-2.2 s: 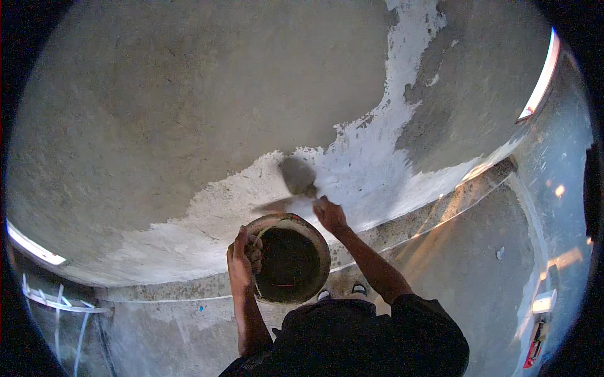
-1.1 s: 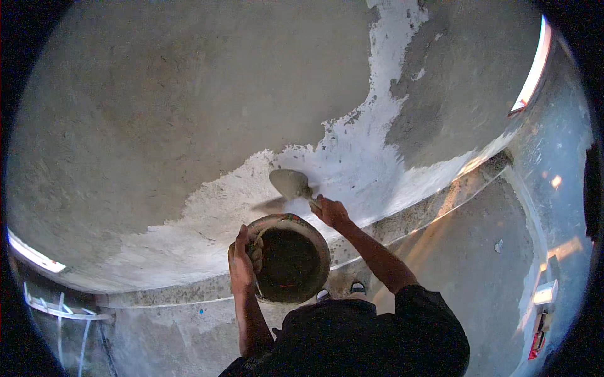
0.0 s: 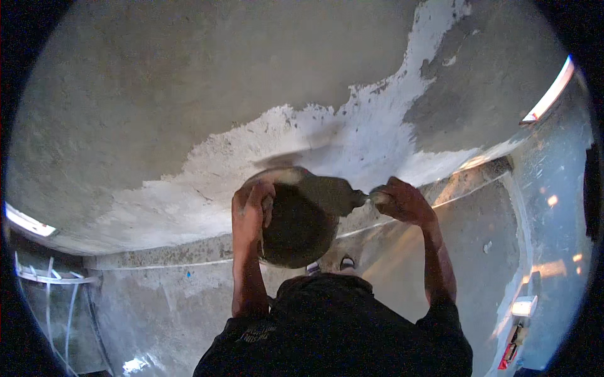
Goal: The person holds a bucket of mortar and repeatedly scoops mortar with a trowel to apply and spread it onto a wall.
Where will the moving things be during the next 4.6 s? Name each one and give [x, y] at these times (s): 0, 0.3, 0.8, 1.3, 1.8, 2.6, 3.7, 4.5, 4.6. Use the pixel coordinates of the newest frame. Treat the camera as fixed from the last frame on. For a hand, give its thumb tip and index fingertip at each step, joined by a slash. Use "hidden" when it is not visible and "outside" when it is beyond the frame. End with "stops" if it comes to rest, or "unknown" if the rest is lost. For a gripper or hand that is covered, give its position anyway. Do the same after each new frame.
round mortar bucket: [292, 217] [289, 215] [286, 217] [289, 217] [294, 204] [331, 192] [278, 199] [286, 199] [286, 201]
pointed metal trowel: [340, 196] [318, 213] [313, 217] [303, 231] [316, 219] [385, 153] [334, 128] [341, 129] [341, 141]
left hand: [261, 182]/[271, 197] [268, 181]/[276, 192] [270, 179]/[279, 190] [278, 177]/[289, 181] [247, 160]/[274, 177] [271, 149]/[293, 167] [229, 152]/[242, 170] stops
right hand: [379, 209]/[379, 192] [329, 209]/[329, 202] [320, 211]/[318, 207] [315, 237]/[314, 223] [351, 225]/[348, 218] [389, 191]/[378, 192] [327, 159]/[337, 154] [337, 156]/[344, 155] [340, 168]/[346, 168]

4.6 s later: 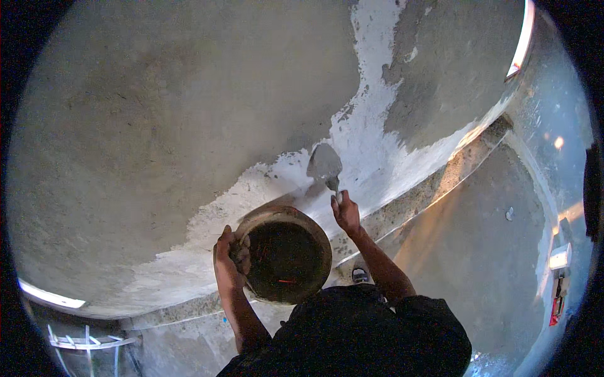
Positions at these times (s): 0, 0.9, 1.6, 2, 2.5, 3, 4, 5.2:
round mortar bucket: [282, 254] [281, 257] [283, 257] [288, 262] [285, 257] [288, 257] [332, 246] [345, 239]
pointed metal trowel: [327, 170] [326, 145] [334, 144] [314, 167] [298, 185] [311, 176] [340, 240] [343, 251]
left hand: [219, 230]/[237, 238] [221, 238]/[239, 247] [220, 236]/[239, 241] [229, 234]/[248, 244] [224, 235]/[241, 241] [230, 234]/[247, 243] [304, 215]/[311, 227] [323, 202]/[333, 213]
right hand: [333, 197]/[339, 195] [332, 173]/[339, 170] [335, 176]/[344, 171] [327, 194]/[334, 185] [319, 205]/[325, 198] [325, 199]/[332, 187] [348, 232]/[348, 227] [370, 245]/[369, 233]

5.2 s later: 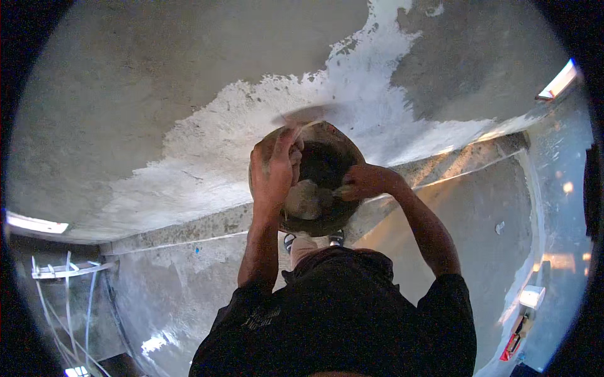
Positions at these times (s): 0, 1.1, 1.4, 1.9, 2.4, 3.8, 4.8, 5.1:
round mortar bucket: [308, 178] [288, 181] [274, 184] [263, 181] [266, 184] [271, 188] stops
pointed metal trowel: [313, 198] [357, 115] [354, 106] [336, 98] [314, 109] [339, 81] [333, 128] [315, 93]
left hand: [291, 129]/[301, 146] [234, 141]/[251, 161] [221, 146]/[240, 163] [209, 150]/[228, 163] [213, 149]/[230, 166] [220, 157]/[240, 166] [222, 159]/[240, 172] [220, 162]/[238, 177]
right hand: [344, 199]/[347, 186] [359, 149]/[344, 156] [352, 145]/[340, 148] [331, 131]/[333, 134] [319, 138]/[327, 138] [336, 118]/[346, 114] [338, 153]/[348, 151] [315, 129]/[327, 122]

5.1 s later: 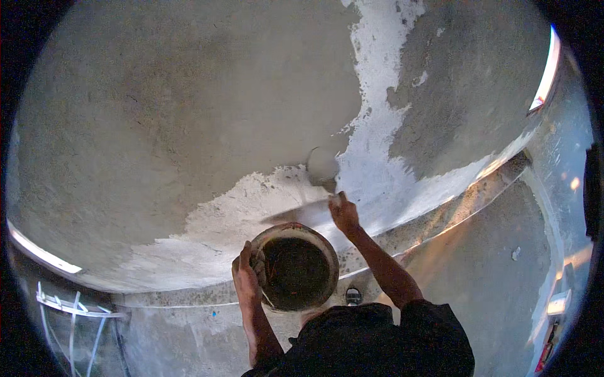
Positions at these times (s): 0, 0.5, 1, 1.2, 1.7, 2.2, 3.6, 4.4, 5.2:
round mortar bucket: [294, 267] [292, 270] [295, 267] [297, 266] [290, 264] [260, 270] [251, 275] [268, 257] [277, 253]
pointed metal trowel: [325, 172] [330, 169] [366, 210] [352, 234] [317, 266] [307, 263] [285, 271] [370, 204] [362, 164]
left hand: [245, 244]/[261, 256] [248, 251]/[263, 261] [255, 251]/[266, 258] [268, 248]/[272, 253] [273, 239]/[276, 244] [260, 226]/[257, 230] [246, 220]/[248, 232] [240, 212]/[246, 225] [240, 230]/[239, 244]
right hand: [327, 206]/[337, 198] [338, 203]/[348, 197] [368, 243]/[377, 238] [373, 253]/[380, 244] [357, 265]/[359, 251] [318, 258]/[320, 254] [305, 270]/[316, 259] [364, 252]/[366, 235] [361, 199]/[362, 192]

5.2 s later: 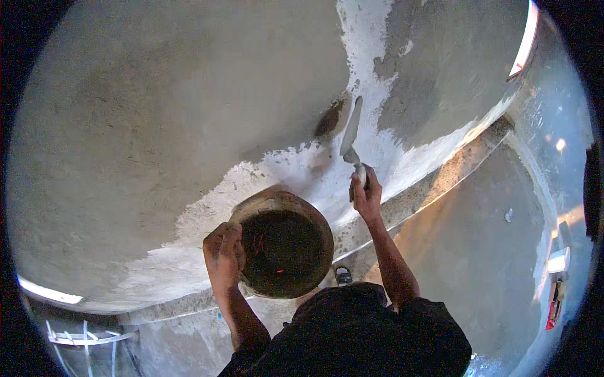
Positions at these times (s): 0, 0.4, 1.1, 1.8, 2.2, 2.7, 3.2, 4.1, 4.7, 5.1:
pointed metal trowel: [352, 139] [330, 140] [339, 152] [323, 156] [335, 149] [328, 129] [344, 129] [306, 171] [344, 135] [355, 150]
right hand: [356, 175]/[356, 168] [339, 176]/[346, 166] [346, 184]/[354, 174] [332, 187]/[336, 178] [342, 179]/[350, 168] [333, 168]/[341, 156] [349, 164]/[356, 155] [330, 193]/[334, 184] [350, 163]/[353, 166] [355, 179]/[363, 178]

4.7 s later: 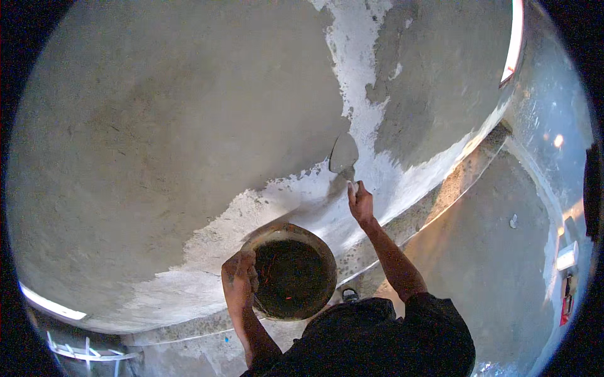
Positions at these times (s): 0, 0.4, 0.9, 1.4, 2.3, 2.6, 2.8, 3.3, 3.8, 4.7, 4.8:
pointed metal trowel: [344, 159] [355, 173] [307, 202] [324, 169] [312, 203] [344, 144] [300, 186] [350, 155] [287, 206] [349, 152] [363, 146]
left hand: [250, 255]/[253, 259] [253, 251]/[255, 263] [252, 256]/[254, 265] [261, 258]/[262, 266] [258, 255]/[263, 269] [260, 256]/[264, 267] [260, 257]/[264, 270] [261, 257]/[265, 269] [260, 258]/[262, 271] stops
right hand: [351, 186]/[354, 189] [357, 202]/[364, 199] [327, 220]/[334, 212] [337, 197]/[344, 191] [328, 224]/[337, 218] [345, 181]/[352, 178] [321, 209]/[328, 200] [358, 183]/[364, 182] [315, 219]/[322, 208] [352, 180]/[357, 182] [363, 174]/[364, 181]

